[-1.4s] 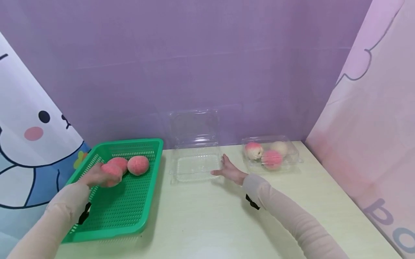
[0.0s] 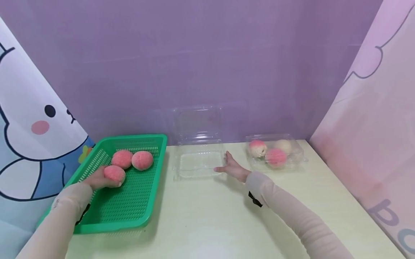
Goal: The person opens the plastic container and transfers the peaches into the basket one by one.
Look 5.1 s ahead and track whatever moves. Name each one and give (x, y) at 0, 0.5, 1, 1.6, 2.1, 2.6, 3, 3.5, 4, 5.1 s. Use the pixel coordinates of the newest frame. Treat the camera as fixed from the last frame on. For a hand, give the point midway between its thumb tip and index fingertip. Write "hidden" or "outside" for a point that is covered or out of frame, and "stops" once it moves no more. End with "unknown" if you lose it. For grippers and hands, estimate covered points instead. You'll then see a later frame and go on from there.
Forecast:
clear plastic clamshell container: (274, 152) (274, 152) (274, 152) (274, 152) (274, 152) (274, 152) (274, 152) (270, 153) (262, 156) (258, 160)
pink and cream peach: (257, 148) (257, 148) (257, 148) (257, 148) (257, 148) (257, 148) (257, 149) (254, 150) (246, 153) (243, 155)
pink peach: (276, 158) (276, 158) (276, 158) (276, 158) (276, 158) (276, 158) (276, 158) (273, 160) (265, 163) (262, 167)
left hand: (117, 180) (107, 175) (107, 166) (146, 170) (214, 200) (252, 167) (255, 155) (254, 157) (245, 160) (242, 162)

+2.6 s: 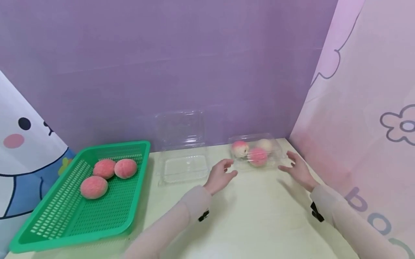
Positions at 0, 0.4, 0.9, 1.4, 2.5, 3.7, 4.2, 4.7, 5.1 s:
clear plastic clamshell container: (255, 151) (255, 151) (251, 152) (244, 155) (240, 159) stops
pink and cream peach: (240, 149) (240, 149) (237, 150) (229, 153) (226, 156) (224, 153) stops
pink peach: (258, 157) (258, 156) (254, 158) (247, 162) (243, 165) stops
left hand: (234, 166) (237, 155) (237, 156) (228, 160) (225, 162) (230, 160) stops
right hand: (281, 159) (278, 154) (272, 156) (265, 158) (260, 161) stops

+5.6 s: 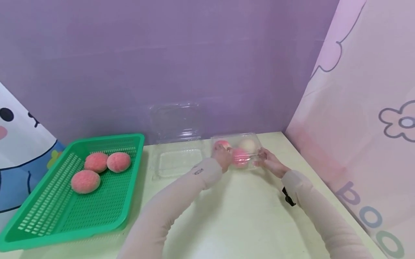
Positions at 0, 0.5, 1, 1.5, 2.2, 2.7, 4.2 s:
left hand: (226, 155) (244, 155) (250, 155) (252, 154) (252, 148) (252, 147) unknown

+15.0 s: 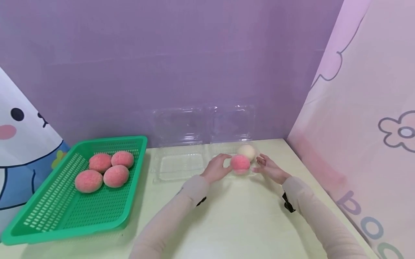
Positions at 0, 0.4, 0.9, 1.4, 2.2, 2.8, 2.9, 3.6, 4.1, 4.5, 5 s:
pink peach: (241, 164) (241, 164) (241, 163) (240, 162) (239, 161) (235, 160) (235, 160) (229, 152) (225, 148) (215, 148) (189, 148)
left hand: (232, 161) (240, 157) (244, 162) (243, 163) (240, 163) (236, 162) (235, 161) (230, 155) (225, 151) (216, 150) (190, 150)

